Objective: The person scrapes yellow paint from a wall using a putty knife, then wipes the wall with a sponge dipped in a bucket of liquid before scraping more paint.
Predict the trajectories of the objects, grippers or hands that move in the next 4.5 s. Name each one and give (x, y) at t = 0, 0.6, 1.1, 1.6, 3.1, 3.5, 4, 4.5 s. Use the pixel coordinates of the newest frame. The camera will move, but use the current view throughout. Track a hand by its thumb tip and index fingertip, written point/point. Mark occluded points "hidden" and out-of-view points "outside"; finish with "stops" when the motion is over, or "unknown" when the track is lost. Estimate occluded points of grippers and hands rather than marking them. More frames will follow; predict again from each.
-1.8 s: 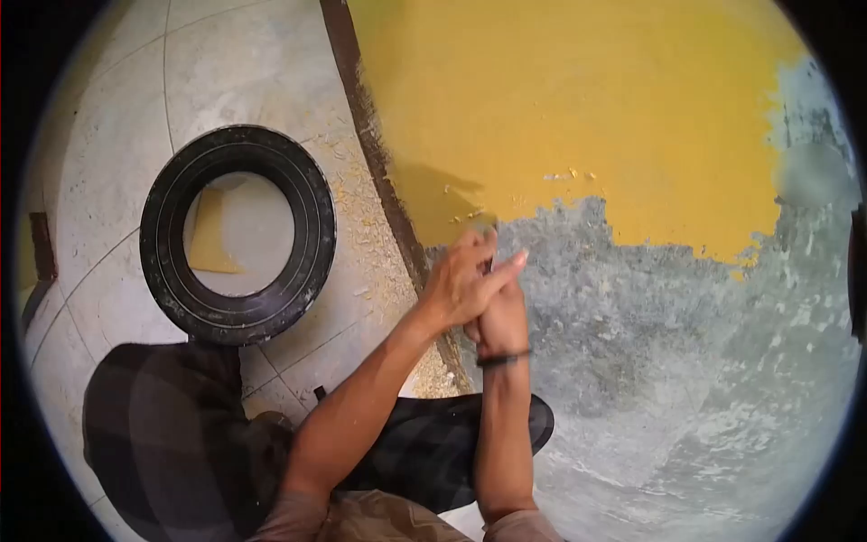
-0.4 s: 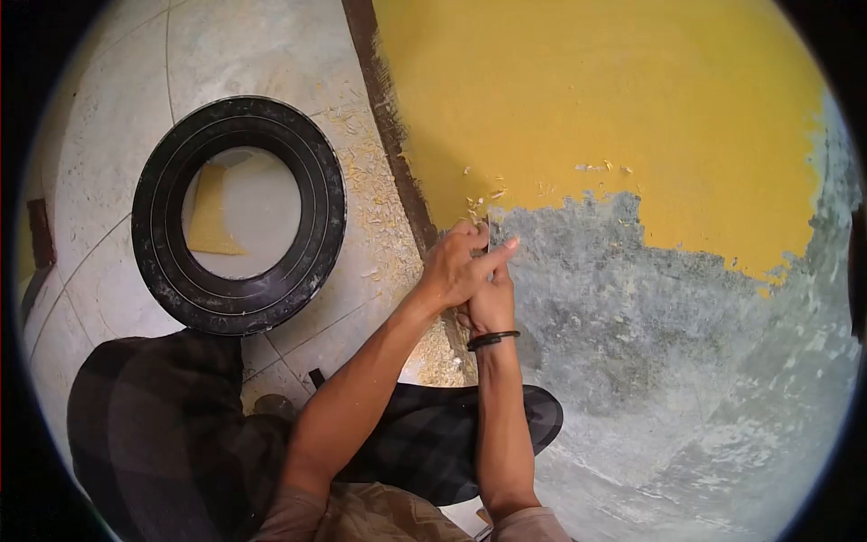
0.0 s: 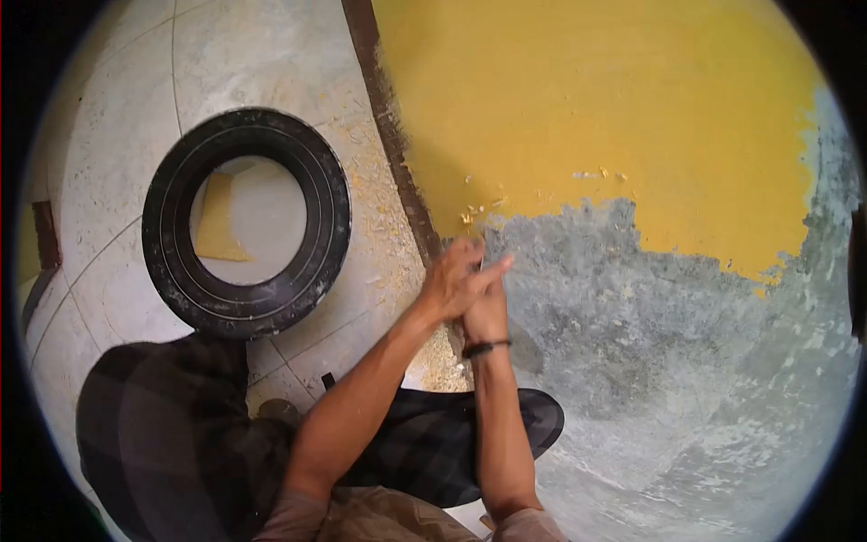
putty knife with wooden handle: (477, 263) (475, 259) (474, 269) (463, 262) (461, 266) (462, 271) (466, 279) (494, 332)
left hand: (504, 267)/(481, 265) (502, 263)/(482, 255) (482, 260)/(477, 247) (470, 243)/(463, 240) (467, 248)/(460, 248) (470, 247)/(465, 250) (471, 252)/(468, 257) (506, 276)/(499, 286)
right hand: (463, 273)/(476, 259) (468, 267)/(470, 262) (466, 288)/(474, 270) (460, 267)/(462, 253) (456, 259)/(457, 257) (457, 262)/(462, 259) (454, 277)/(460, 267) (494, 312)/(489, 293)

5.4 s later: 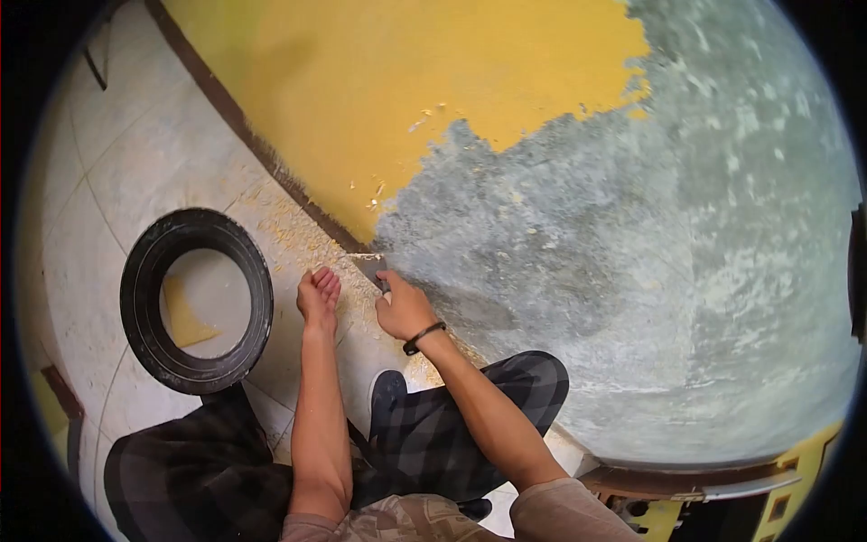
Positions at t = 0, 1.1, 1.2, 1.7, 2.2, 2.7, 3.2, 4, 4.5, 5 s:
putty knife with wooden handle: (381, 282) (231, 273) (211, 299) (197, 297) (434, 211) (367, 178) (454, 202) (480, 263) (516, 233) (500, 205)
left hand: (306, 268)/(326, 267) (304, 282)/(318, 286) (312, 289)/(323, 291) (321, 279)/(327, 280) (317, 279)/(327, 276) (310, 278)/(320, 277) (299, 278)/(309, 276) (443, 241)/(462, 216) (536, 231)/(519, 184) (533, 206)/(502, 158)
right hand: (384, 297)/(384, 270) (260, 289)/(259, 270) (223, 294)/(225, 289) (207, 293)/(207, 285) (460, 230)/(458, 210) (371, 175)/(376, 176) (458, 211)/(465, 210) (481, 294)/(488, 257) (519, 248)/(521, 198) (541, 219)/(500, 202)

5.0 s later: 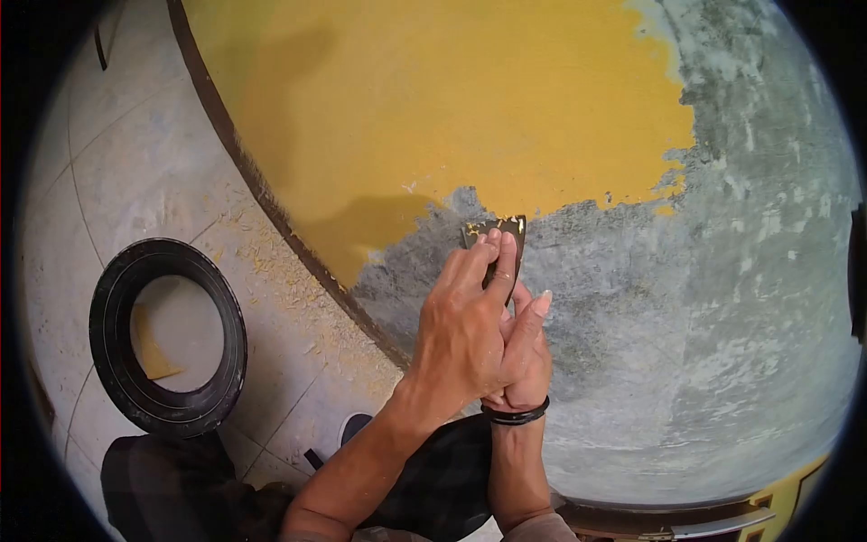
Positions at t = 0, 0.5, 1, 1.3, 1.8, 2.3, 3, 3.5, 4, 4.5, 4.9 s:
putty knife with wooden handle: (501, 291) (506, 288) (508, 292) (508, 285) (509, 299) (474, 244) (505, 293) (511, 273) (507, 281) (534, 292) (535, 273)
left hand: (539, 303)/(512, 243) (545, 301)/(513, 244) (534, 297)/(512, 239) (538, 299)/(514, 236) (546, 303)/(520, 241) (527, 261)/(489, 203) (545, 300)/(510, 238) (547, 282)/(512, 225) (548, 298)/(511, 237) (571, 301)/(543, 237) (587, 297)/(550, 234)
right hand: (542, 308)/(499, 280) (539, 313)/(507, 285) (514, 302)/(506, 265) (512, 291)/(512, 266) (509, 311)/(504, 273) (480, 264)/(468, 231) (514, 317)/(499, 284) (523, 290)/(519, 272) (514, 292)/(515, 273) (530, 303)/(531, 277) (540, 292)/(531, 271)

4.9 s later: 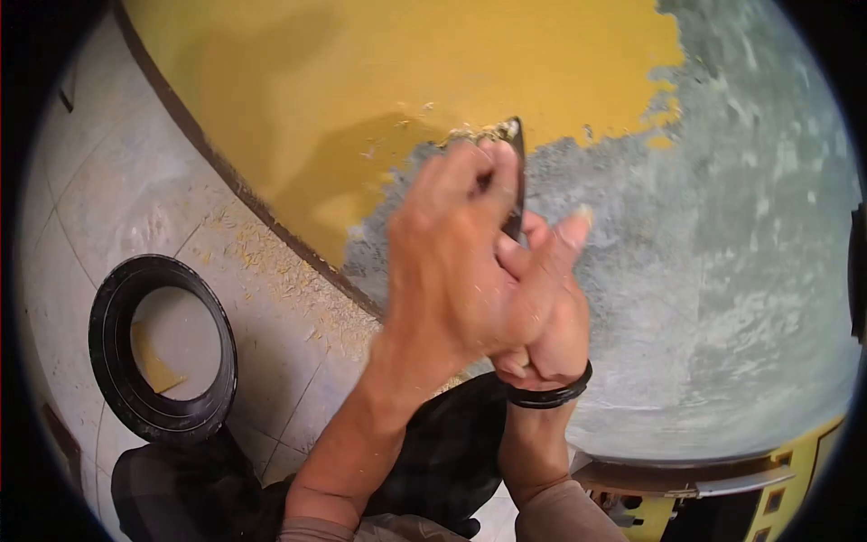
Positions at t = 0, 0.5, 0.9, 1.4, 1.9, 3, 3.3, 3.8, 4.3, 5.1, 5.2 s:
putty knife with wooden handle: (509, 228) (523, 247) (531, 259) (534, 207) (566, 260) (553, 232) (539, 214) (533, 265) (525, 241) (518, 250) (517, 241)
left hand: (573, 252)/(520, 179) (567, 263)/(522, 189) (580, 273)/(540, 191) (596, 220)/(536, 129) (625, 268)/(577, 184) (604, 234)/(552, 160) (594, 217)/(538, 160) (462, 236)/(464, 188) (564, 277)/(525, 157) (528, 204)/(525, 159) (516, 202)/(518, 160)
right hand: (519, 249)/(508, 225) (536, 270)/(516, 242) (553, 267)/(528, 242) (538, 228)/(531, 197) (574, 256)/(559, 231) (569, 244)/(544, 215) (557, 229)/(533, 216) (554, 289)/(553, 225) (541, 259)/(535, 199) (533, 262)/(527, 213) (534, 253)/(526, 204)

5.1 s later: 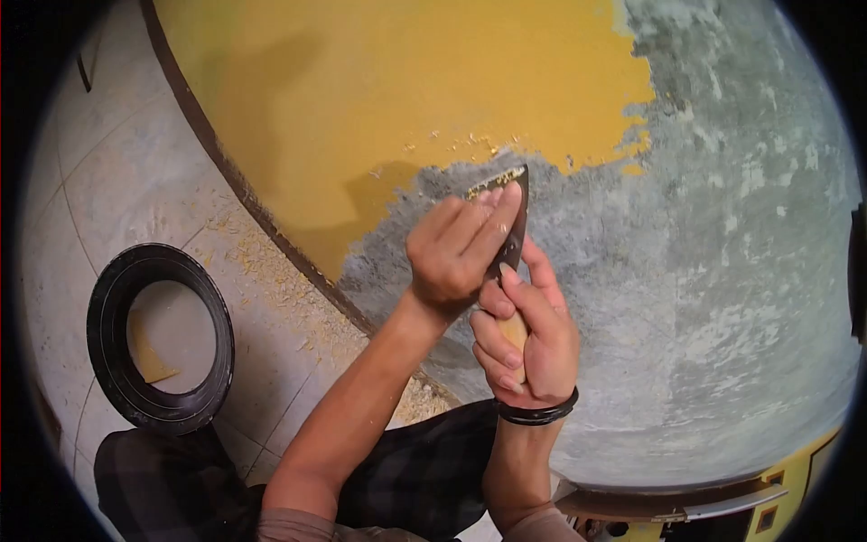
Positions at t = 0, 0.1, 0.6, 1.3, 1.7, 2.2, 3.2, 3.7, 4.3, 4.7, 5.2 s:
putty knife with wooden handle: (505, 263) (505, 255) (499, 244) (488, 242) (494, 251) (445, 214) (446, 246) (433, 238) (394, 222) (413, 272) (415, 245)
left hand: (515, 224)/(514, 185) (505, 222)/(508, 185) (514, 225)/(501, 178) (519, 262)/(491, 188) (520, 272)/(491, 184) (466, 211)/(447, 165) (459, 230)/(441, 184) (450, 231)/(432, 182) (395, 218)/(388, 181) (422, 268)/(418, 227) (430, 241)/(411, 205)
right hand: (518, 273)/(515, 232) (519, 266)/(514, 224) (513, 260)/(504, 218) (504, 259)/(498, 221) (504, 259)/(499, 224) (454, 219)/(446, 194) (451, 247)/(444, 221) (438, 245)/(432, 224) (395, 235)/(394, 216) (426, 288)/(424, 251) (424, 268)/(419, 233)

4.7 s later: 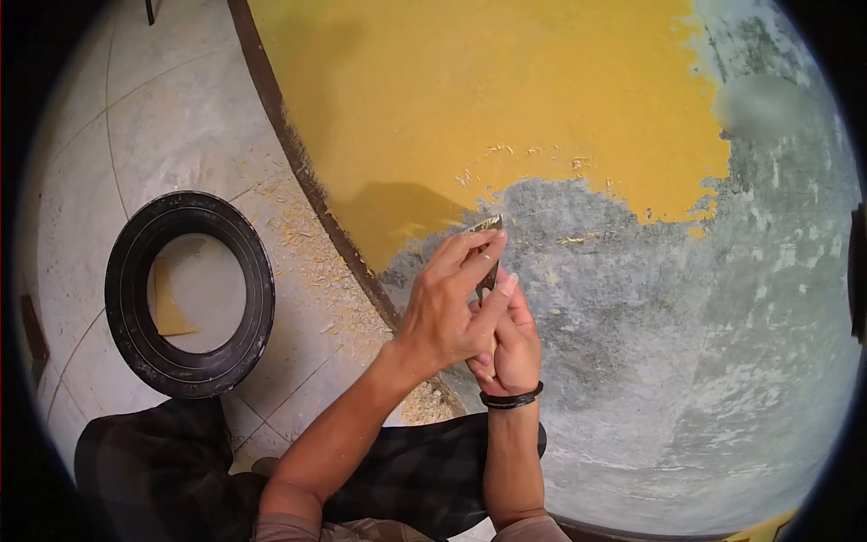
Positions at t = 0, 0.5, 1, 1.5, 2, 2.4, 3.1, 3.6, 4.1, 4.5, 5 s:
putty knife with wooden handle: (486, 283) (497, 258) (487, 285) (482, 259) (490, 254) (485, 237) (471, 289) (472, 281) (461, 263) (455, 264) (467, 288)
left hand: (501, 282)/(504, 242) (517, 258)/(502, 220) (514, 268)/(492, 242) (517, 255)/(489, 222) (524, 248)/(499, 218) (524, 236)/(499, 199) (432, 263)/(441, 237) (487, 296)/(470, 232) (483, 260)/(459, 219) (470, 252)/(455, 219) (487, 281)/(467, 236)
right hand: (493, 300)/(494, 264) (500, 281)/(497, 247) (499, 280)/(480, 256) (501, 262)/(482, 246) (508, 259)/(483, 237) (506, 241)/(486, 229) (476, 307)/(481, 270) (475, 290)/(476, 254) (465, 275)/(465, 245) (458, 275)/(459, 244) (461, 284)/(466, 254)

